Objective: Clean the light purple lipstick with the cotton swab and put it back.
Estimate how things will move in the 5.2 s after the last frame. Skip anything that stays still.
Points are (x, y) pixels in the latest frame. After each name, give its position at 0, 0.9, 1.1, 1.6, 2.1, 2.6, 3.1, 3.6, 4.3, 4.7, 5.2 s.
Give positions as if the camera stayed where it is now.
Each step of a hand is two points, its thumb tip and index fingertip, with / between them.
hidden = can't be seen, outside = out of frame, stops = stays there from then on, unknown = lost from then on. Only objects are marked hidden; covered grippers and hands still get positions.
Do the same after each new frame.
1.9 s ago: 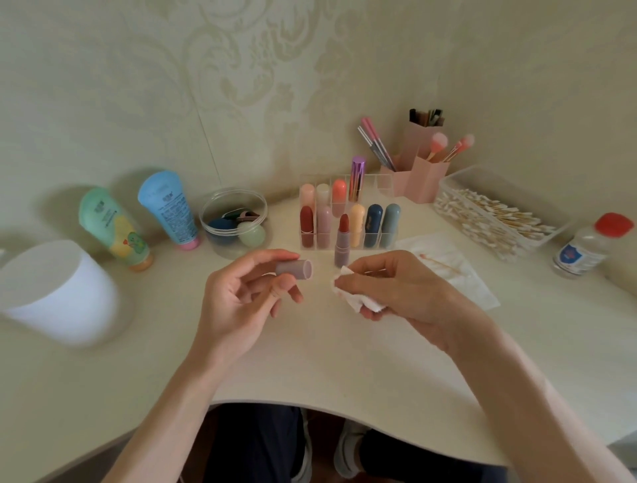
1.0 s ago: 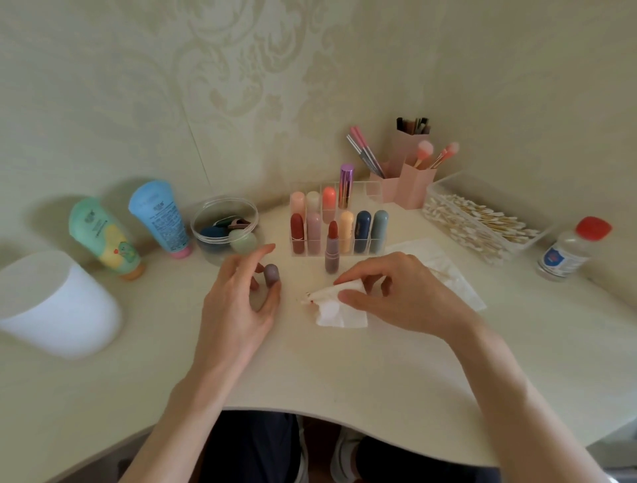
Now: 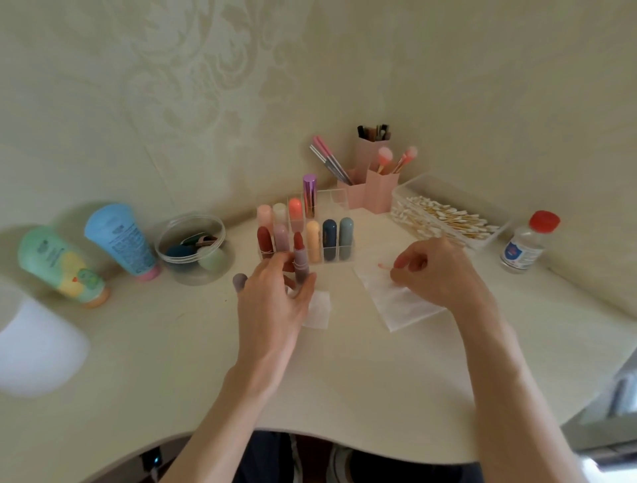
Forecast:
light purple lipstick: (301, 260) (297, 258) (297, 259) (285, 266) (289, 267) (289, 265) (286, 264) (283, 266) stops
cotton swab: (390, 268) (303, 269) (302, 272) (291, 279) (292, 280) (292, 280) (292, 281) (291, 282) (289, 285) stops
left hand: (314, 272)/(302, 268) (303, 292)/(303, 274) (301, 292)/(301, 269) (297, 296)/(293, 262) (282, 287)/(296, 279) (283, 286)/(283, 274) (285, 289)/(293, 273) (298, 295)/(287, 273) (300, 296)/(283, 272) (283, 287)/(288, 270) (287, 292)/(283, 273)
right hand: (394, 272)/(393, 268) (321, 272)/(319, 271) (317, 273)/(315, 272) (308, 280)/(297, 273) (308, 278)/(298, 271) (307, 278)/(296, 273) (306, 278)/(297, 270) (306, 280)/(295, 273) stops

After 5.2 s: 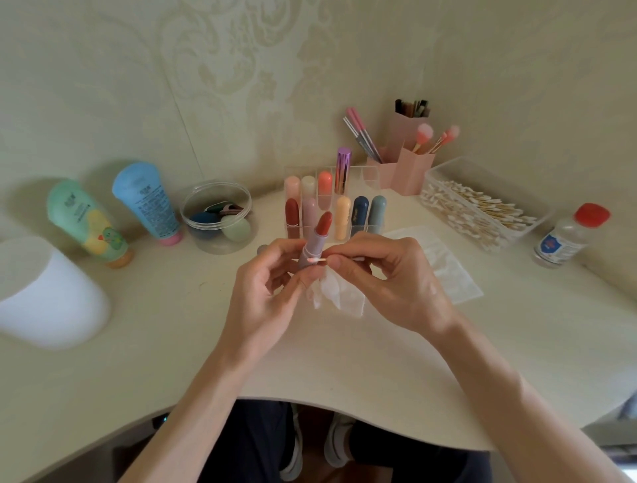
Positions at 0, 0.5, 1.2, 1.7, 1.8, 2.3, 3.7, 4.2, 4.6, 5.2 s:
light purple lipstick: (316, 244) (315, 242) (313, 246) (311, 248) (308, 251) (311, 244) (342, 231) stops
cotton swab: (330, 259) (331, 257) (330, 258) (330, 258) (328, 261) (331, 257) (420, 221) (416, 219) (413, 219) (357, 240)
left hand: (318, 267)/(314, 247) (309, 260)/(314, 245) (312, 262)/(320, 239) (319, 266)/(315, 244) (320, 269)/(314, 247) (315, 266)/(324, 243) (351, 243)/(339, 238) (351, 243)/(338, 250) (349, 243)/(335, 249) (272, 260)/(273, 238)
right hand: (335, 259)/(324, 250) (336, 257)/(325, 250) (336, 258)/(325, 251) (336, 259)/(325, 252) (332, 260)/(321, 252) (335, 259)/(327, 253) (407, 212)/(402, 210) (403, 212)/(400, 209) (402, 212)/(398, 210) (355, 241)/(345, 240)

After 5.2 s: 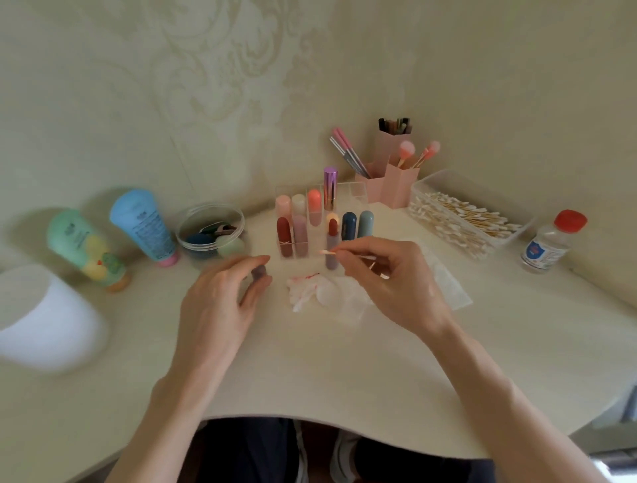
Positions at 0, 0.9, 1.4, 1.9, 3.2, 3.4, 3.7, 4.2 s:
light purple lipstick cap: (259, 271) (286, 285) (280, 286) (279, 285) (277, 284) (281, 286) (280, 286) (282, 277)
cotton swab: (346, 255) (317, 280) (320, 296) (314, 298) (319, 301) (315, 293) (313, 291) (365, 275)
left hand: (265, 277)/(266, 256) (277, 285)/(286, 278) (273, 286)/(278, 273) (275, 287)/(277, 271) (275, 290)/(274, 270) (277, 292)/(278, 272) (279, 292)/(278, 272) (283, 288)/(282, 258)
right hand: (344, 256)/(334, 255) (322, 279)/(321, 279) (316, 292)/(314, 294) (313, 293)/(311, 299) (313, 292)/(313, 304) (314, 287)/(312, 301) (317, 287)/(316, 293) (355, 274)/(352, 279)

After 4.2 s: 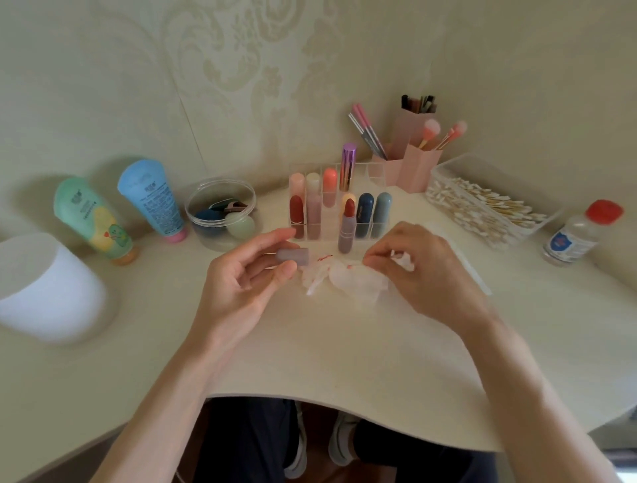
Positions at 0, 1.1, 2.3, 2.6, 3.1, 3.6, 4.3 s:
light purple lipstick: (347, 228) (347, 227) (316, 250) (318, 254) (332, 236) (338, 244) (333, 216)
light purple lipstick cap: (294, 257) (300, 234) (268, 252) (265, 249) (282, 239) (307, 240) (322, 199)
cotton swab: (383, 258) (437, 251) stops
left hand: (295, 269)/(294, 237) (307, 242)/(317, 236) (316, 241)/(308, 239) (316, 242)/(303, 247) (301, 237)/(303, 201) (314, 246)/(301, 231) (331, 211)/(318, 177)
right hand: (369, 258)/(365, 263) (340, 246)/(355, 232) (318, 272)/(323, 254) (315, 274)/(331, 261) (333, 254)/(334, 231) (342, 249)/(343, 223) (353, 249)/(359, 214)

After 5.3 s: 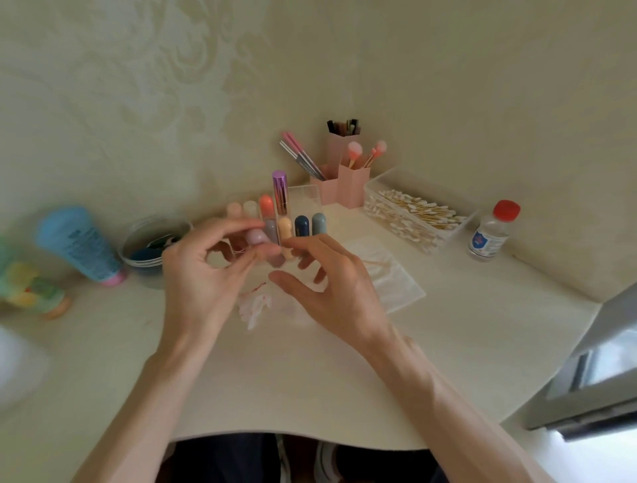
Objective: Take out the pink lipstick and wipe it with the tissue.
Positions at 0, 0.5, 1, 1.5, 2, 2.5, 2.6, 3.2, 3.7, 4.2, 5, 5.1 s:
crumpled stained white tissue: (273, 304) (273, 304) (273, 304) (273, 304) (273, 304) (273, 304) (273, 304) (273, 304) (275, 299) (283, 307) (296, 280) (297, 282)
pink lipstick: (274, 256) (278, 263) (271, 264) (247, 279) (237, 284) (224, 284) (224, 285) (211, 277) (190, 259) (221, 267) stops
pink lipstick cap: (257, 238) (206, 266) (194, 285) stops
left hand: (276, 247)/(263, 226) (227, 271)/(219, 251) (223, 287)/(206, 261) (253, 284)/(247, 269) (242, 286)/(238, 273) (231, 287)/(233, 272) (232, 288)/(234, 273) (243, 289)/(246, 282) (214, 270)/(221, 281) (241, 282)/(246, 282) stops
right hand: (281, 271)/(289, 245) (285, 276)/(287, 264) (280, 277)/(282, 255) (266, 291)/(270, 270) (259, 293)/(263, 271) (267, 283)/(263, 291) (269, 280)/(265, 295) (280, 265)/(263, 273) (273, 308)/(282, 291) (272, 306)/(279, 293) (285, 281)/(292, 276) (284, 285)/(293, 277)

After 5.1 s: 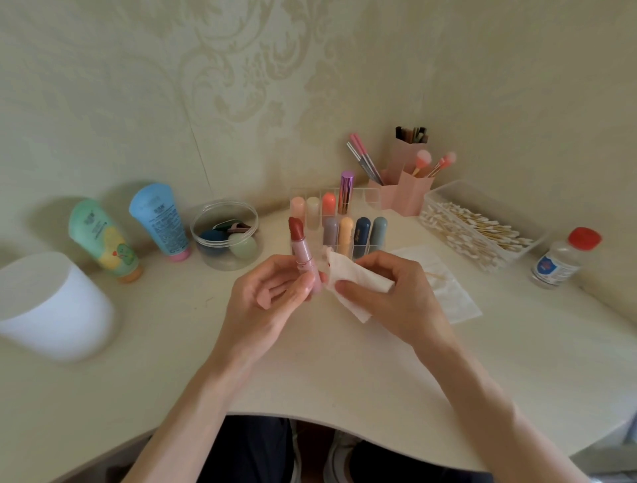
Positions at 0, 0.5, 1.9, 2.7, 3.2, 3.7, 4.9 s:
crumpled stained white tissue: (355, 282) (357, 276) (321, 288) (321, 281) (329, 276) (325, 276) (340, 274)
pink lipstick: (305, 257) (312, 261) (334, 264) (337, 261) (346, 255) (343, 256) (317, 256)
left hand: (309, 276)/(312, 274) (313, 280)/(322, 273) (321, 295)/(321, 289) (321, 298)/(316, 285) (320, 289)/(319, 279) (317, 283)/(319, 284) (314, 283)/(319, 278)
right hand: (342, 283)/(351, 276) (346, 272)/(351, 279) (329, 284)/(326, 285) (333, 269)/(331, 281) (339, 268)/(331, 275) (337, 266)/(330, 271) (346, 264)/(335, 264)

